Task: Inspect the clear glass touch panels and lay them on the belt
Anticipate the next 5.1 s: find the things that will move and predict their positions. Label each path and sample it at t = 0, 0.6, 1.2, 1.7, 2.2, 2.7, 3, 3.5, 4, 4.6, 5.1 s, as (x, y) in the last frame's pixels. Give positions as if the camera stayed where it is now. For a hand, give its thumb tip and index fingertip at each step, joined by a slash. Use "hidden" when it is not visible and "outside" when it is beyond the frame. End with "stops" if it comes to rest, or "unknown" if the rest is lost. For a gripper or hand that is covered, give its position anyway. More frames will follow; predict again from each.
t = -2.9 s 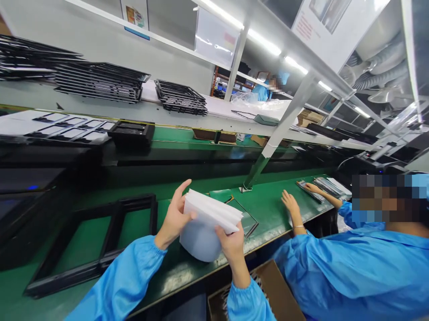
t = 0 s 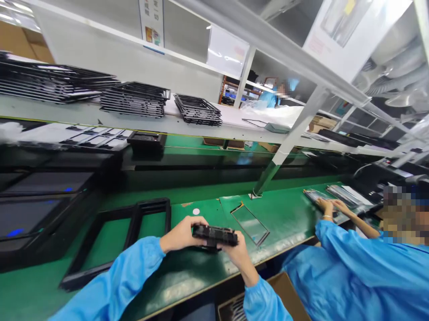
stack of black plastic frames: (214, 236) (196, 226) (193, 220) stops
black plastic bezel frame: (151, 223) (151, 223) (149, 235) (165, 234) (164, 272) (174, 264) (185, 271) (183, 275) (186, 276) stops
clear glass touch panel: (250, 224) (250, 224) (250, 224) (250, 224) (249, 228) (249, 258) (196, 279) (190, 278) stops
left hand: (204, 237)/(207, 228) (172, 236)/(192, 230) (155, 207)/(157, 205) (151, 202)/(157, 199) (151, 244)/(156, 231) (160, 246)/(164, 232) (164, 247)/(168, 232) (161, 250)/(165, 236) stops
right hand: (217, 238)/(218, 239) (208, 233)/(206, 234) (173, 242)/(171, 233) (184, 237)/(184, 225) (243, 243)/(248, 230) (254, 265)/(258, 251) (208, 273)/(216, 253) (206, 276)/(213, 255) (205, 273)/(215, 252) (201, 275)/(212, 253) (202, 278)/(210, 256)

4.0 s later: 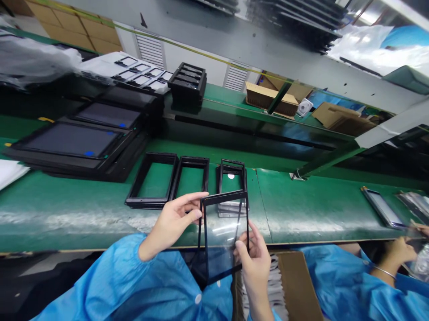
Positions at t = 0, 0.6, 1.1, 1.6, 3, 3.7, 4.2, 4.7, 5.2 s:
black plastic bezel frame: (223, 235) (223, 235) (223, 235) (219, 250) (218, 235) (217, 238) (219, 246) (216, 252) (224, 262)
clear glass touch panel: (227, 236) (223, 235) (223, 235) (220, 250) (219, 235) (218, 238) (219, 246) (217, 252) (226, 263)
left hand: (205, 209)/(207, 195) (205, 208)/(206, 192) (205, 209)/(206, 192) (206, 225)/(208, 209) (201, 216)/(194, 203) (201, 217)/(200, 195) (218, 229)/(230, 222) (211, 218)/(211, 207) (217, 242)/(226, 218)
right hand: (239, 238)/(250, 221) (236, 238)/(246, 221) (236, 240)/(244, 223) (247, 216)/(241, 212) (263, 217)/(252, 222) (256, 228)/(252, 223) (240, 230)/(235, 218) (255, 216)/(240, 225) (235, 224)/(226, 228)

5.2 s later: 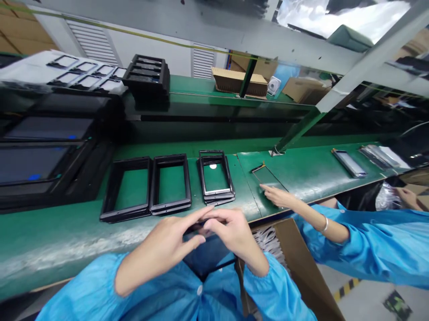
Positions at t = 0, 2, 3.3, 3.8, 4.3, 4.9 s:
black plastic bezel frame: (171, 182) (171, 182) (171, 182) (171, 182) (171, 182) (186, 178)
clear glass touch panel: (269, 185) (269, 185) (269, 185) (269, 185) (269, 185) (269, 211)
left hand: (201, 233)/(208, 208) (91, 104)/(83, 98) unknown

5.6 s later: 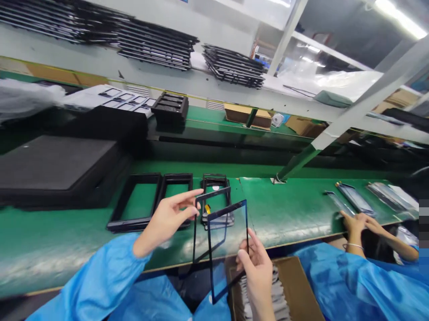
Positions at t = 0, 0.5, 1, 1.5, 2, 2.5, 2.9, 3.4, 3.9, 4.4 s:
black plastic bezel frame: (211, 227) (209, 241) (209, 244) (210, 242) (207, 241) (202, 257) (200, 258) (193, 250) (191, 249) (202, 259)
clear glass touch panel: (228, 250) (190, 225) (178, 220) (182, 219) (192, 225) (196, 233) (194, 236) (193, 227) (194, 212) (200, 234)
left hand: (199, 207)/(203, 191) (186, 215)/(191, 202) (183, 214)/(188, 200) (185, 214)/(189, 199) (187, 216)/(190, 204) (182, 229)/(186, 216) (193, 239)/(200, 214) (178, 224)/(170, 214) (179, 225)/(181, 207) (186, 245)/(199, 241)
right hand: (241, 247)/(247, 230) (224, 243)/(232, 227) (220, 244)/(229, 227) (220, 243)/(229, 226) (227, 240)/(232, 223) (225, 217)/(222, 215) (210, 223)/(206, 223) (237, 219)/(230, 231) (228, 232)/(227, 224) (225, 253)/(223, 239)

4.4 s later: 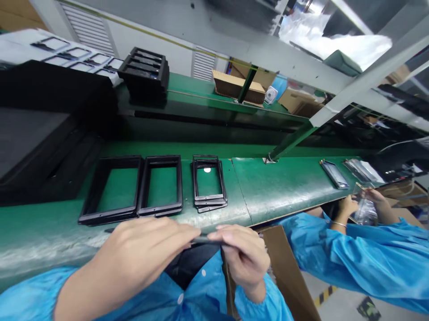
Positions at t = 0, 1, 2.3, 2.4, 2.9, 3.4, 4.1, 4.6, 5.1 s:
black plastic bezel frame: (198, 245) (198, 253) (198, 241) (199, 243) (168, 273) outside outside stops
clear glass touch panel: (198, 245) (198, 253) (198, 241) (199, 243) (168, 273) outside outside stops
black plastic bezel frame: (161, 185) (161, 185) (161, 185) (161, 185) (161, 185) (161, 185) (156, 187) (197, 178) (239, 214)
left hand: (179, 241)/(194, 234) (181, 224)/(180, 215) (174, 215)/(176, 199) (180, 219)/(188, 201) (189, 235)/(200, 213) outside (176, 158)/(179, 157) (199, 153)/(197, 149) (226, 184)/(227, 179)
right hand: (225, 244)/(224, 233) (229, 218)/(228, 210) (236, 219)/(234, 215) (233, 220)/(231, 216) (208, 228)/(205, 215) (232, 206)/(229, 203) (237, 215)/(230, 227) (234, 213)/(229, 206) (240, 208)/(237, 200)

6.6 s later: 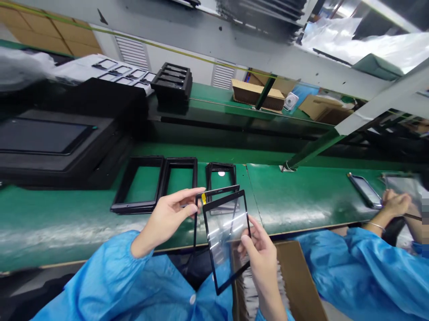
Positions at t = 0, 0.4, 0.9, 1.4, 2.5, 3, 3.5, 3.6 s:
black plastic bezel frame: (217, 223) (216, 223) (216, 222) (217, 220) (221, 235) (218, 247) (214, 254) (211, 247)
clear glass touch panel: (227, 241) (227, 245) (224, 246) (228, 252) (222, 235) (218, 247) (214, 254) (211, 247)
left hand: (200, 205)/(204, 190) (199, 206)/(204, 191) (200, 208)/(204, 193) (197, 206)/(203, 193) (203, 208)/(204, 192) (203, 221)/(205, 205) (211, 239)/(223, 211) (206, 226)/(213, 203)
right hand: (243, 233)/(246, 218) (242, 234)/(245, 218) (238, 239)/(243, 220) (241, 242)/(245, 221) (236, 236)/(244, 219) (245, 216)/(242, 203) (225, 223)/(223, 218) (238, 222)/(229, 224)

